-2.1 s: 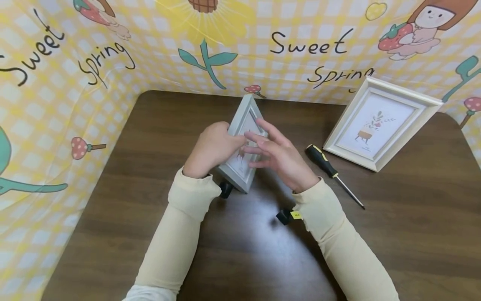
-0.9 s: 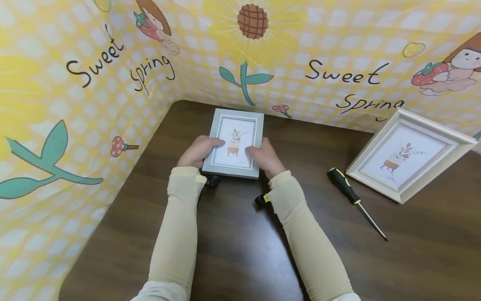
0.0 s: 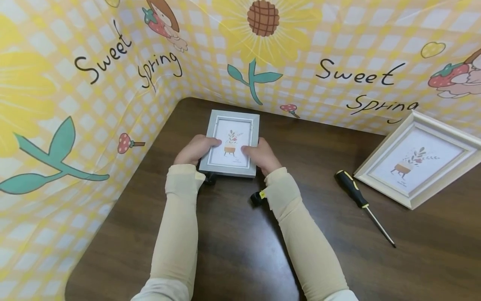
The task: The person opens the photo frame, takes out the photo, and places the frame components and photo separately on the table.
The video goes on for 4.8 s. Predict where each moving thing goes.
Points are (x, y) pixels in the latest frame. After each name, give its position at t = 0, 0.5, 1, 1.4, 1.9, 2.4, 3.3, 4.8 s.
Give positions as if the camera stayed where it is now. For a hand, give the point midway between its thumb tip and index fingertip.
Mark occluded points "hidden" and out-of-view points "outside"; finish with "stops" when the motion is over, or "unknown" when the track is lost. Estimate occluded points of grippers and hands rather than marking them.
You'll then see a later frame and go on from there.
grey photo frame: (232, 144) (248, 145) (251, 146) (251, 147) (251, 148) (250, 147) (221, 131) (200, 133)
plant photo with cardboard backing: (232, 143) (247, 144) (251, 146) (251, 147) stops
left hand: (214, 145) (226, 146) (226, 142) (226, 144) (226, 147) (223, 141) (193, 130) (176, 126)
right hand: (239, 144) (254, 147) (263, 144) (264, 145) (263, 145) (260, 146) (253, 128) (273, 125)

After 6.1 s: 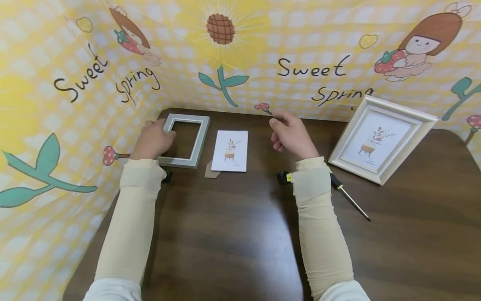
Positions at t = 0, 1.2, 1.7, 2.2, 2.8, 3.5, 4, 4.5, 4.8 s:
cream photo frame: (378, 140) (378, 140) (378, 140) (378, 140) (378, 140) (376, 139) (365, 137) (336, 120) (326, 112)
black and yellow screwdriver: (342, 189) (342, 189) (340, 179) (406, 203) (433, 204) (445, 232) stops
left hand: (165, 124) (263, 145) (301, 150) (316, 149) (330, 142) (333, 138) (323, 139) (301, 134) (297, 140)
right hand: (264, 117) (313, 150) (323, 177) (381, 202) (407, 205) (391, 144) (379, 142) (342, 127) (306, 120)

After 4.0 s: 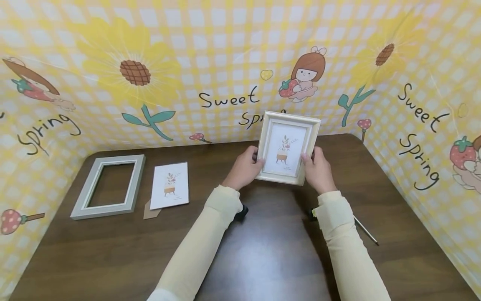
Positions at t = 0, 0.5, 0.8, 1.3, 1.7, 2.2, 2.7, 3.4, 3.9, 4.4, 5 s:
cream photo frame: (286, 149) (255, 138) (243, 133) (241, 142) (227, 160) (223, 179) (230, 193) (233, 205) stops
black and yellow screwdriver: (358, 222) (358, 222) (358, 222) (358, 222) (358, 222) (358, 222) (358, 222) (358, 222) (358, 222) (355, 238) (272, 156)
left hand: (254, 156) (229, 155) (225, 161) (225, 182) (173, 150) (192, 160) (199, 179) (199, 187) (199, 186) (198, 181) (211, 193)
right hand: (297, 151) (262, 143) (228, 142) (247, 140) (239, 147) (231, 168) (240, 181) (240, 197) (290, 179) (317, 186) (298, 135)

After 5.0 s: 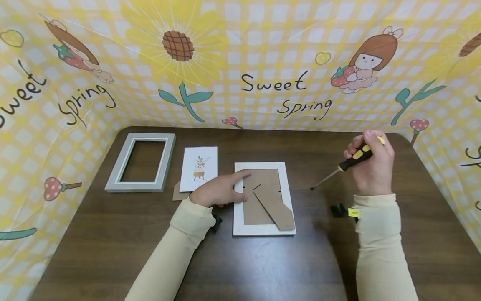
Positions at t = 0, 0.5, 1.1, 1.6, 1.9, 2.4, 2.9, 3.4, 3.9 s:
black and yellow screwdriver: (345, 166) (281, 161) (273, 165) (268, 165) (268, 165) (271, 164) (270, 168) (263, 158) (214, 150)
right hand: (353, 135) (300, 139) (292, 146) (295, 148) (295, 148) (297, 149) (296, 155) (289, 145) (259, 143)

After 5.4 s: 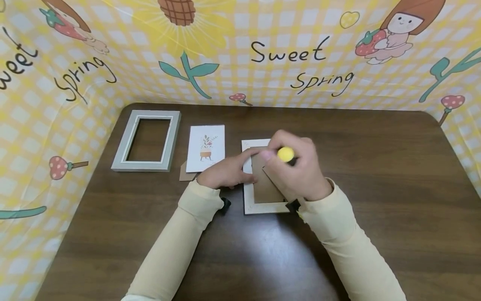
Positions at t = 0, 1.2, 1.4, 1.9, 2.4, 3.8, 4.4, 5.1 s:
cream photo frame: (269, 177) (274, 186) (282, 173) (287, 167) (288, 171) hidden (288, 174) (288, 174)
black and yellow screwdriver: (286, 156) (314, 155) (318, 153) (312, 149) (306, 149) (301, 151) (292, 159) (286, 162)
left hand: (253, 163) (267, 193) (268, 182) (268, 174) (268, 176) unknown
right hand: (264, 152) (315, 117) (320, 115) (324, 117) (311, 119) (304, 117) (288, 122) (278, 133)

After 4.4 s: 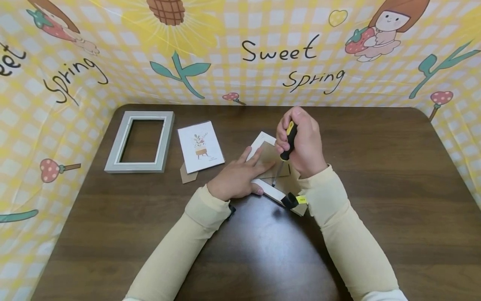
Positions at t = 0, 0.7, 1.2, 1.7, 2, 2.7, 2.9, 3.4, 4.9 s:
cream photo frame: (282, 172) (281, 172) (284, 170) (286, 168) (291, 176) (292, 177) (294, 177) (295, 179) (294, 181)
black and yellow screwdriver: (284, 156) (278, 160) (296, 152) (307, 144) (308, 145) (314, 156) (338, 150) (342, 187) (311, 182)
left hand: (261, 177) (261, 176) (263, 174) (266, 174) (255, 161) (257, 165) (259, 163) (265, 156) (258, 174)
right hand: (280, 120) (269, 131) (301, 117) (317, 111) (327, 117) (335, 132) (367, 128) (374, 171) (322, 172)

